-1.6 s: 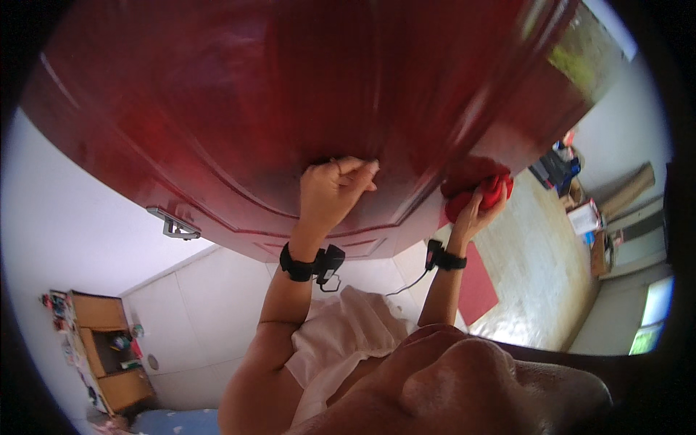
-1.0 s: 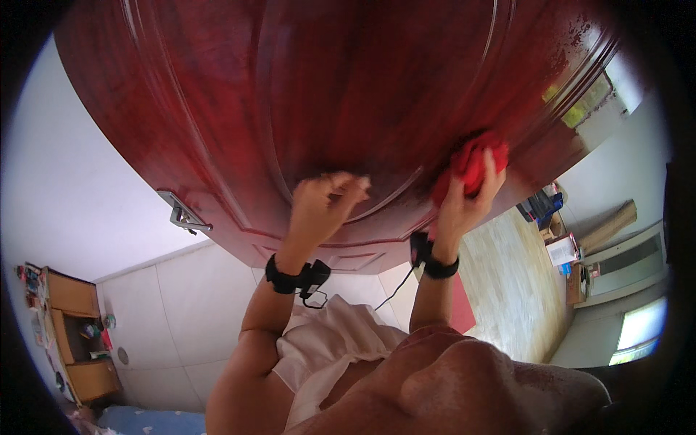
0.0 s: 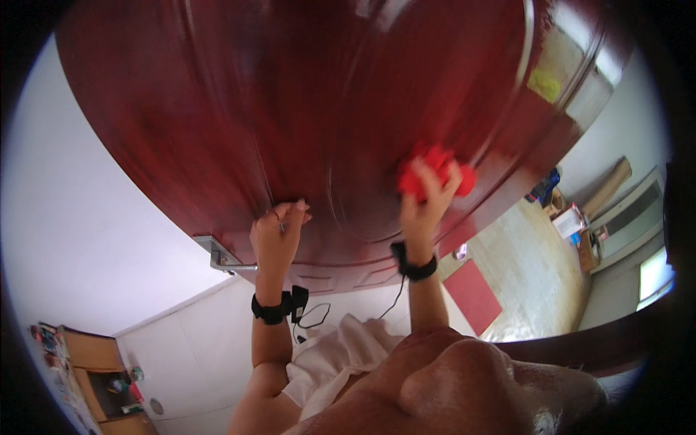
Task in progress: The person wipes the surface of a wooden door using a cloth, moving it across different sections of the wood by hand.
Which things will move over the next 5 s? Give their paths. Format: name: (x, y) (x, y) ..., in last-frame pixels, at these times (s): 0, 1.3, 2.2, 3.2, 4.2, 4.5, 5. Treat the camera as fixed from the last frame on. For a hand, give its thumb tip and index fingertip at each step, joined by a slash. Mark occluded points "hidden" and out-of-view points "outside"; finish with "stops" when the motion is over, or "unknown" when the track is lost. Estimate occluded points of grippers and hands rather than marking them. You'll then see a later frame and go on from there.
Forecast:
red cloth: (434, 173) (371, 206) (421, 166) (468, 174) (459, 179) (470, 147) (446, 156)
left hand: (302, 198)/(303, 205) (301, 199)/(304, 211) (296, 200)/(299, 211) (336, 186)/(337, 195) (344, 186)/(343, 199) stops
right hand: (419, 174)/(424, 150) (353, 231)/(340, 222) (396, 199)/(386, 178) (455, 180)/(463, 154) (444, 192)/(447, 165) (464, 154)/(483, 126) (422, 179)/(423, 148)

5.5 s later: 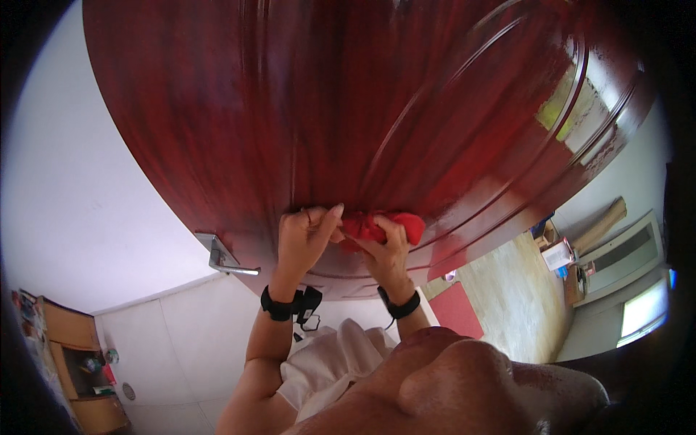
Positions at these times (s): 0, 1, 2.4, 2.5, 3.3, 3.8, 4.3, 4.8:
red cloth: (381, 228) (431, 191) (289, 194) (300, 199) (309, 206) (239, 157) (288, 226) (331, 199)
left hand: (337, 212)/(338, 227) (338, 209)/(337, 227) (305, 193)/(278, 180) (316, 199)/(291, 185) (326, 201)/(292, 186) (274, 166)/(245, 146) (306, 232)/(289, 222) (338, 199)/(323, 193)
right hand: (364, 247)/(353, 234) (403, 212)/(403, 181) (441, 207)/(447, 186) (440, 206)/(446, 186) (439, 199)/(448, 180) (447, 203)/(459, 181) (440, 215)/(458, 196) (436, 211)/(452, 192)

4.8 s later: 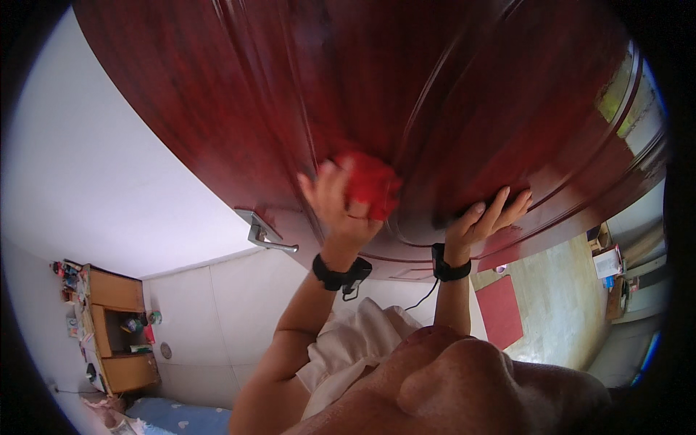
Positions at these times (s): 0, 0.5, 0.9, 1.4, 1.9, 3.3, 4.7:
red cloth: (367, 185) (386, 137) (354, 217) (314, 182) (323, 48) (290, 162) (218, 180)
left hand: (375, 185)/(358, 178) (396, 154)/(390, 135) (367, 229)/(359, 221) (345, 177)/(309, 160) (358, 69)/(296, 17) (307, 164)/(264, 147) (229, 172)/(194, 167)
right hand: (483, 206)/(502, 186) (479, 207)/(498, 184) (480, 207)/(497, 186) (484, 207)/(505, 187) (481, 208)/(502, 187) (483, 208)/(503, 188) (377, 197)/(364, 178)

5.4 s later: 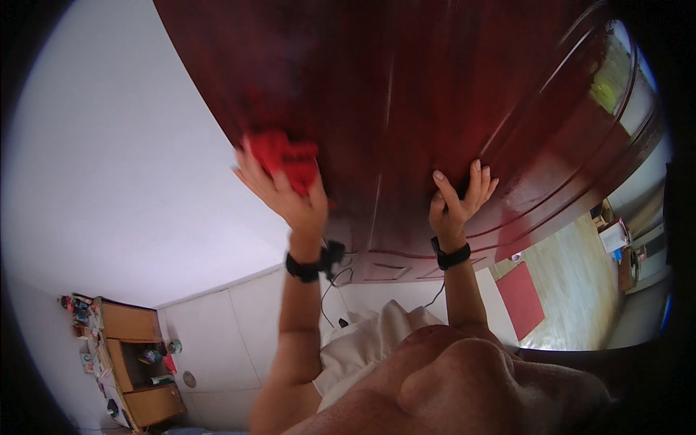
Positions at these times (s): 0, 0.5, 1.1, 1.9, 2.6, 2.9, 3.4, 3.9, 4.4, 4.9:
red cloth: (283, 159) (281, 128) (344, 143) (375, 157) (417, 187) (467, 219) (457, 176) (469, 208) (468, 217) (489, 226)
left hand: (301, 147)/(257, 130) (309, 145)/(268, 128) (374, 165)/(356, 144) (392, 167)/(382, 144) (434, 195)/(424, 178) (464, 221)/(470, 209) (457, 177)/(459, 156) (474, 222)/(472, 210) (473, 220)/(475, 212) (493, 232)/(483, 208)
right hand: (440, 187)/(428, 171) (439, 187)/(427, 170) (435, 192)/(420, 175) (461, 203)/(450, 188) (508, 193)/(508, 177) (511, 195)/(509, 179) (508, 198)/(507, 182) (505, 197)/(504, 184) (504, 199)/(502, 186) (518, 232)/(526, 213)

